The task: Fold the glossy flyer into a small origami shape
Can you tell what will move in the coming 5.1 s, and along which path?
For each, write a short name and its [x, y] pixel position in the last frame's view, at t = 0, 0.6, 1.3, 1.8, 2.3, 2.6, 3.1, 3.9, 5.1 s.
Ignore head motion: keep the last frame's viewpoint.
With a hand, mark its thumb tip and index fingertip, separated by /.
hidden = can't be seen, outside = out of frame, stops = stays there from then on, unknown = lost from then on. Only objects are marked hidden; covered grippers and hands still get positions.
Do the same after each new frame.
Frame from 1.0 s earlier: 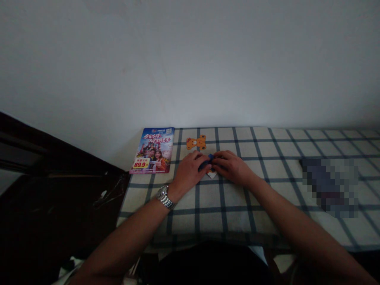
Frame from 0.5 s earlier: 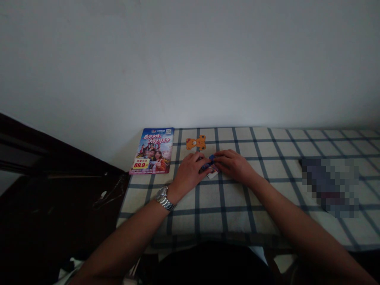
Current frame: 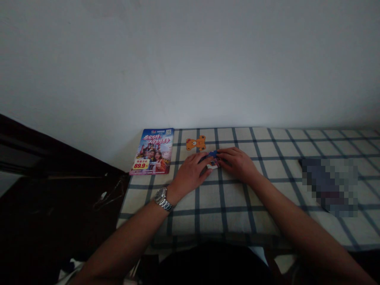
colorful folded glossy flyer: [211, 161] [212, 160] [213, 160] [212, 160] [213, 160] [214, 160] [213, 160] [215, 169] [214, 167]
left hand: [211, 170]/[214, 159] [210, 174]/[217, 163] [210, 177]/[219, 166] [210, 177]/[219, 166] [210, 171]/[212, 163] [208, 168]/[210, 163] [208, 163]/[209, 161] [207, 160]/[207, 164] [208, 162]/[205, 165]
right hand: [219, 161]/[215, 157] [220, 161]/[214, 155] [220, 163]/[216, 157] [219, 163]/[215, 157] [221, 167]/[216, 158] [221, 165]/[216, 158] [221, 162]/[216, 160] [221, 161]/[222, 168] [219, 161]/[222, 168]

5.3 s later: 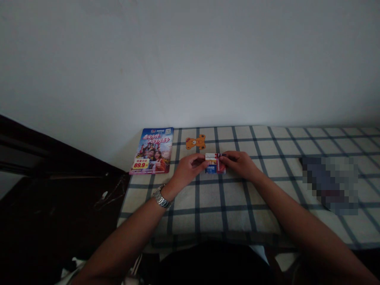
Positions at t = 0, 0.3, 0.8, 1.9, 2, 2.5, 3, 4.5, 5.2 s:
left hand: [210, 163]/[208, 162] [210, 164]/[209, 164] [210, 164]/[209, 163] [203, 162]/[205, 156] [203, 161]/[206, 153] [211, 176]/[215, 169] [212, 175]/[214, 169] [206, 166]/[206, 163] [205, 163]/[205, 163]
right hand: [220, 159]/[221, 164] [220, 158]/[220, 163] [221, 157]/[220, 163] [221, 158]/[218, 157] [221, 158]/[218, 157] [220, 161]/[216, 161] [218, 170]/[215, 166] [219, 163]/[217, 163] [217, 161]/[213, 160]

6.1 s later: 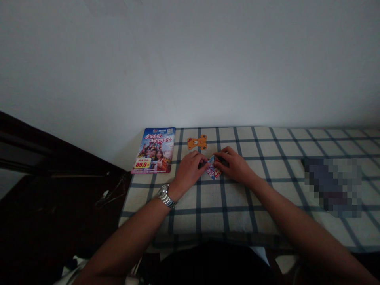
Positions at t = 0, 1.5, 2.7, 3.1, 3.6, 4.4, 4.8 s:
right hand: [215, 164]/[213, 156] [216, 163]/[216, 166] [220, 158]/[220, 163] stops

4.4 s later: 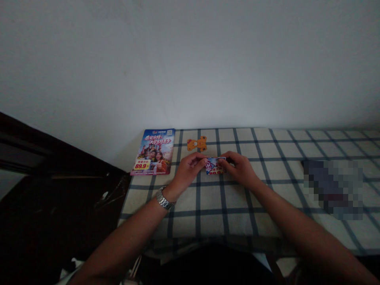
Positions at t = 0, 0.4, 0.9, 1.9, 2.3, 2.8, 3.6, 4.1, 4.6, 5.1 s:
left hand: [208, 161]/[208, 160] [208, 160]/[207, 161] [209, 160]/[206, 163] [209, 163]/[207, 164] [210, 165]/[209, 164] [209, 162]/[205, 164] [212, 169]/[212, 160] [210, 164]/[207, 162] stops
right hand: [219, 161]/[219, 162] [219, 161]/[219, 163] [219, 161]/[219, 165] [219, 162]/[218, 166] [218, 163]/[218, 168] [216, 167]/[215, 165] [217, 169]/[216, 169] [217, 166]/[215, 163] [220, 162]/[215, 162] [220, 161]/[217, 164]

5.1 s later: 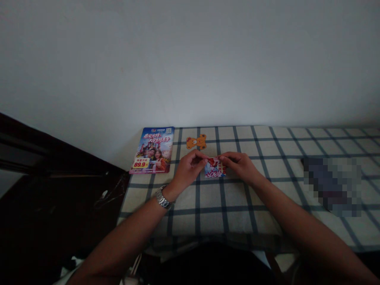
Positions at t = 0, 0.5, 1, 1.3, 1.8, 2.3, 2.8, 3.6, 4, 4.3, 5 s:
left hand: [209, 161]/[207, 160] [208, 163]/[208, 162] [212, 164]/[212, 163] [211, 163]/[210, 162] [212, 164]/[210, 163] [213, 166]/[211, 164] [212, 166]/[210, 165] [212, 163]/[208, 163] [213, 165]/[209, 165] [215, 167]/[211, 166] [209, 159]/[206, 160]
right hand: [220, 159]/[216, 162] [218, 160]/[217, 164] [217, 162]/[215, 164] [217, 161]/[215, 161] [216, 163]/[217, 165] [216, 165]/[218, 167] [218, 162]/[218, 168] [217, 163]/[215, 164] [216, 165]/[216, 167] stops

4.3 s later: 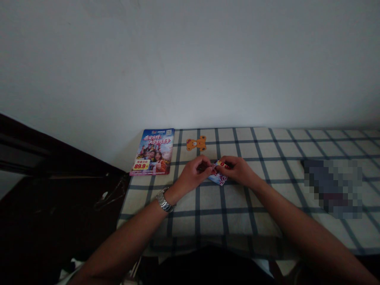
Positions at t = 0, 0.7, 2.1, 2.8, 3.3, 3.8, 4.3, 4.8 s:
colorful folded glossy flyer: [218, 173] [216, 169] [216, 163] [217, 166] [215, 163] [213, 164] [209, 162] [209, 161]
left hand: [215, 169]/[211, 168] [209, 161]/[206, 162] [211, 165]/[208, 165] [215, 169]/[212, 170] [211, 165]/[208, 167] [214, 168]/[209, 169] [210, 163]/[208, 163] [210, 164]/[208, 160]

